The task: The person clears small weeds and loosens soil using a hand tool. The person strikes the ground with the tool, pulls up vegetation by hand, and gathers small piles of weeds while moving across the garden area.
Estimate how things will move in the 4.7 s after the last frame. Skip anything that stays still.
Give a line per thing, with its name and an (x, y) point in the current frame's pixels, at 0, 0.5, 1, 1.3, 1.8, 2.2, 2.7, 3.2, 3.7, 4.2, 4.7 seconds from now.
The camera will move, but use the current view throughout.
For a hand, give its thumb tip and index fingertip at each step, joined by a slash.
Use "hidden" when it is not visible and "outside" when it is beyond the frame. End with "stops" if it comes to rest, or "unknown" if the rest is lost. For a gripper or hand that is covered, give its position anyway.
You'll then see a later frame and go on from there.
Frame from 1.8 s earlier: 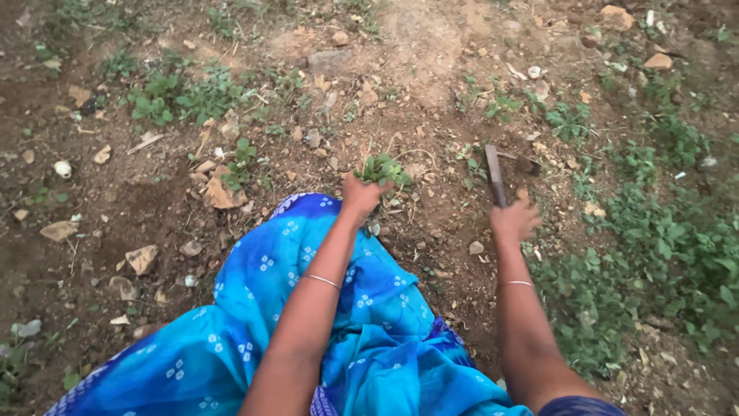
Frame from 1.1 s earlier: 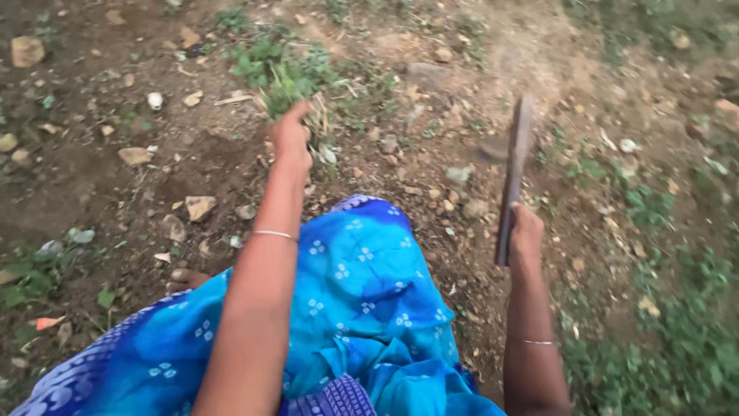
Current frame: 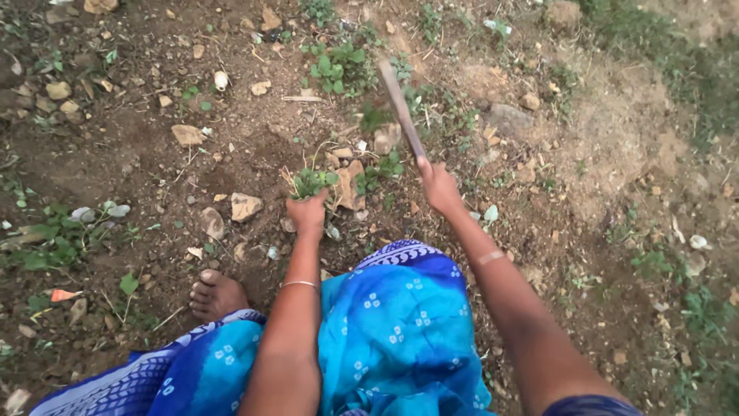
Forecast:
hand hoe with wooden handle: (402, 111) outside (425, 121) (433, 43) (373, 48) (482, 166) (483, 33) (445, 130) (539, 72) (467, 113) (520, 184)
right hand: (423, 162)/(424, 176) (394, 26)/(382, 57) (450, 166)/(458, 188) (436, 100)/(424, 127) (396, 94)/(414, 110) (489, 220)/(491, 243) (469, 65)/(457, 78) (460, 187)/(461, 190) (515, 130)/(495, 148) (475, 168)/(481, 174) (504, 248)/(497, 268)

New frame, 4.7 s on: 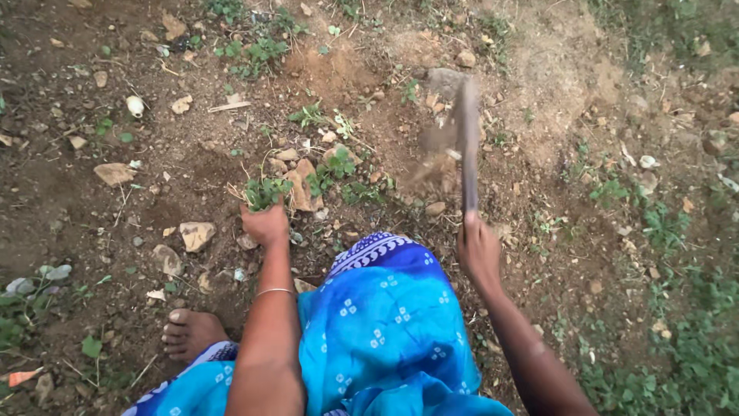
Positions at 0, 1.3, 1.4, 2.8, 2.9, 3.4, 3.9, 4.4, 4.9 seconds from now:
hand hoe with wooden handle: (469, 148) (517, 108) (478, 94) (481, 128) (425, 60) (234, 176) outside (257, 109) (213, 30)
bunch of green weeds: (264, 193) (282, 142) (313, 145) (137, 81) (102, 90) (112, 213) (47, 185) (99, 146) (108, 181)
left hand: (281, 195)/(253, 200) (302, 153)/(284, 143) (323, 156)/(299, 143) (136, 109)/(105, 90) (115, 126)/(69, 99) (142, 229)/(131, 223) (78, 200)/(22, 206) (121, 160)/(105, 161) (137, 191)/(124, 184)
right hand: (466, 215)/(465, 236) (499, 174)/(488, 188) (481, 155)/(479, 168) (464, 206)/(458, 228) (423, 142)/(419, 164) (254, 237)/(267, 251) outside/(190, 12) (287, 154)/(301, 180) (245, 64)/(266, 89)

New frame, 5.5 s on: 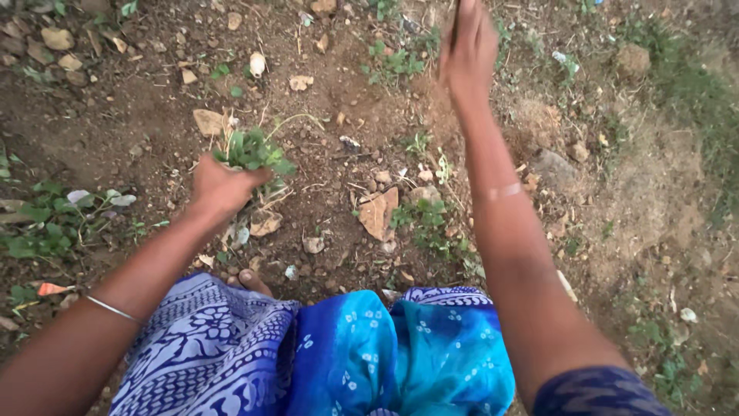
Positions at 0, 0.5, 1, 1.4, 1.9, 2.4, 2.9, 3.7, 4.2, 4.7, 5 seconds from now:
hand hoe with wooden handle: (457, 14) (410, 84) (512, 1) (433, 100) (475, 33) (381, 147) (436, 111) (362, 61) (369, 77) (260, 95) (201, 126)
bunch of green weeds: (251, 151) (246, 151) (249, 188) (235, 184) (243, 185) (235, 185) (220, 195) (208, 197) (229, 196) (227, 197) (206, 205)
left hand: (267, 175)/(246, 161) (262, 177)/(251, 170) (269, 207)/(243, 193) (254, 205)/(217, 189) (257, 205)/(231, 197) (253, 203)/(240, 190) (237, 215)/(230, 204) (225, 217)/(218, 212) (246, 217)/(233, 206) (242, 218)/(223, 213) (225, 222)/(219, 214)
right hand: (474, 9)/(455, 32) (420, 144)/(430, 160) outside (430, 153)/(436, 172) (459, 69)/(448, 95) (377, 204)/(369, 225) (406, 152)/(396, 170) (394, 114)/(406, 128) (408, 132)/(415, 157) (312, 138)/(328, 122) (298, 147)/(292, 131)

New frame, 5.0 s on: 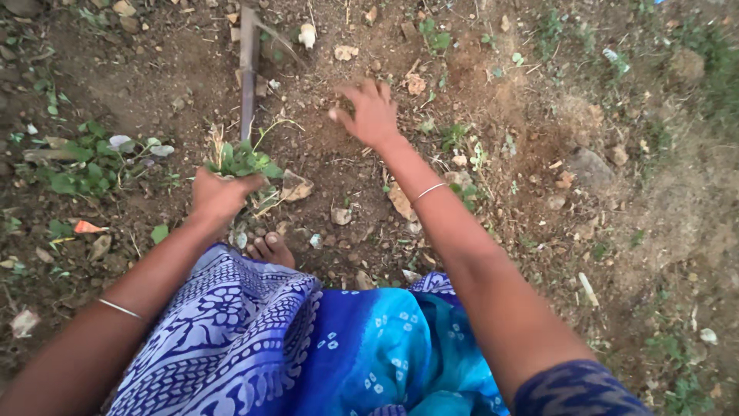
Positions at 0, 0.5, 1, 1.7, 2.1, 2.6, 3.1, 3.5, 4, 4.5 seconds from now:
bunch of green weeds: (242, 161) (278, 166) (227, 164) (209, 180) (205, 182) (241, 181) (243, 179) (252, 180) (298, 188) (301, 191)
left hand: (260, 180)/(253, 171) (291, 188)/(286, 164) (251, 179)/(237, 157) (233, 198)/(223, 179) (226, 198)/(217, 181) (258, 199)/(253, 184) (261, 195)/(252, 176) (270, 197)/(264, 179) (302, 205)/(296, 180) (308, 210)/(303, 189)
right hand: (336, 115)/(331, 98) (297, 140)/(283, 128) (320, 150)/(311, 130) (382, 147)/(380, 147) (484, 101)/(495, 84) (382, 135)/(370, 132) (422, 158)/(452, 133) (382, 116)/(378, 106) (320, 177)/(304, 158) (330, 211)/(327, 162)

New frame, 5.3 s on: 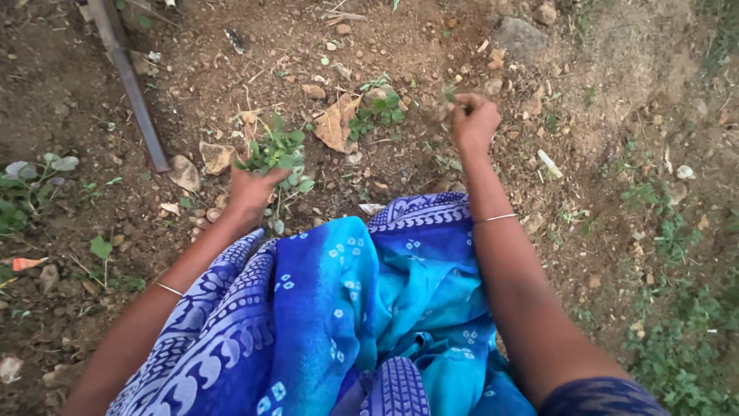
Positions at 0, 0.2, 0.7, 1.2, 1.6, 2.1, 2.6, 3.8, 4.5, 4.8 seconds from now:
left hand: (288, 169)/(274, 151) (292, 165)/(283, 151) (286, 168)/(271, 149) (286, 169)/(273, 151) (281, 171)/(271, 153) (279, 173)/(267, 156) (284, 173)/(274, 153) (294, 173)/(286, 158) (281, 174)/(272, 158) (287, 176)/(271, 173)
right hand: (453, 106)/(451, 100) (428, 126)/(421, 118) (401, 119)/(400, 120) (430, 126)/(442, 107) (429, 167)/(460, 148) (460, 108)/(455, 102) (413, 110)/(414, 97) (461, 142)/(468, 133) (476, 125)/(483, 116) (444, 149)/(453, 133)

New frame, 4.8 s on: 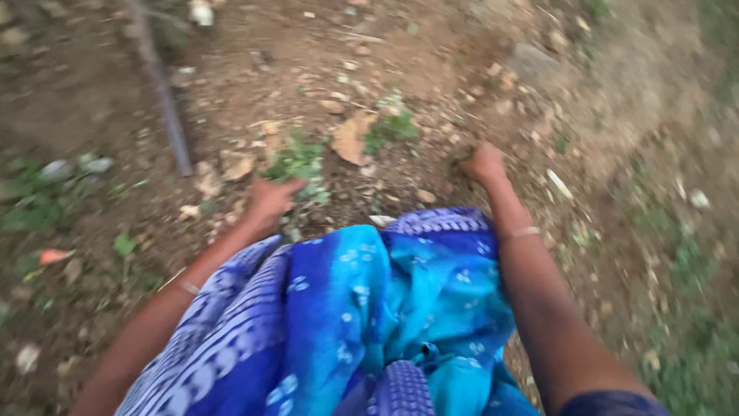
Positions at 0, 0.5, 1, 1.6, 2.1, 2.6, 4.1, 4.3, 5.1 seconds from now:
bunch of green weeds: (293, 162) (293, 135) (233, 138) (164, 169) (59, 191) (99, 177) (209, 146) (226, 139) (436, 41)
left hand: (302, 184)/(288, 180) (300, 150)/(286, 141) (260, 161)/(244, 133) (175, 184)/(146, 172) (80, 214)/(47, 194) (140, 189)/(118, 174) (211, 159)/(168, 122) (234, 150)/(165, 85) (115, 132)/(78, 97)
right hand: (456, 166)/(464, 151) (313, 147)/(307, 141) (252, 131)/(234, 111) (208, 164)/(226, 126) (157, 172)/(164, 151) (206, 155)/(207, 140) (188, 111)/(174, 127) (219, 112)/(199, 117) (270, 41)/(247, 25)

